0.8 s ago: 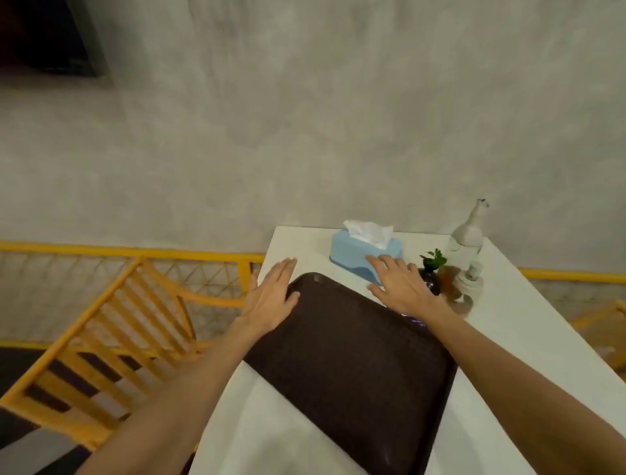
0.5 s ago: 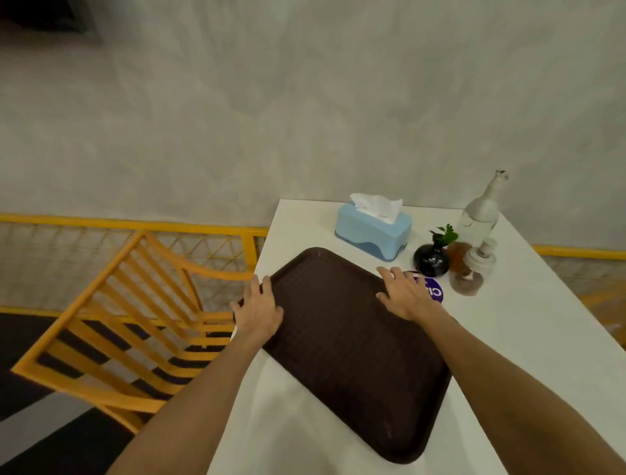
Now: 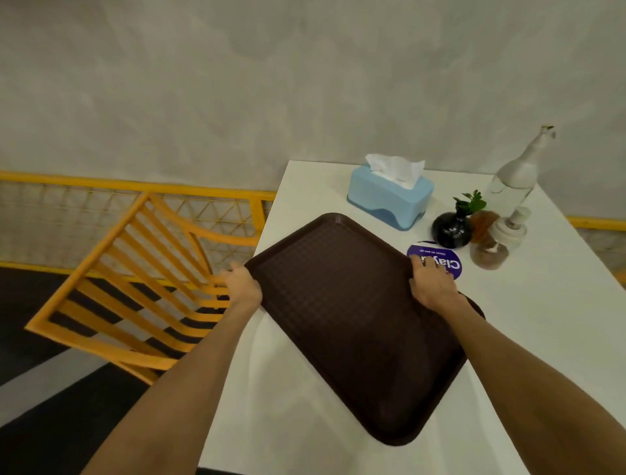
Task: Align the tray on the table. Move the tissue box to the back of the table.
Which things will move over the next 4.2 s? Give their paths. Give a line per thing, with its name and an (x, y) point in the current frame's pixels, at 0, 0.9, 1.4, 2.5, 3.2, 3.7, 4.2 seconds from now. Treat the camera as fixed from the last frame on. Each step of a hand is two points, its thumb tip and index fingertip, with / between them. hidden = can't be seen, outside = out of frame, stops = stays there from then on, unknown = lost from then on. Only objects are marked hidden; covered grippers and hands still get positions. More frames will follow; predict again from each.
dark brown tray: (358, 318) (335, 303) (318, 292) (332, 300) stops
light blue tissue box: (389, 194) (389, 194) (389, 194) (388, 184) (334, 168) (317, 155) (316, 153)
left hand: (250, 281)/(236, 268) (267, 304)/(262, 293) (260, 286)/(253, 273) (358, 166)/(345, 169) (314, 158)/(306, 168) (297, 142)/(294, 155) (295, 140)/(285, 152)
right hand: (414, 281)/(415, 258) (410, 302)/(415, 287) (395, 300)/(403, 284) (401, 190)/(427, 193) (354, 159)/(371, 155) (333, 147)/(349, 145) (335, 143)/(357, 142)

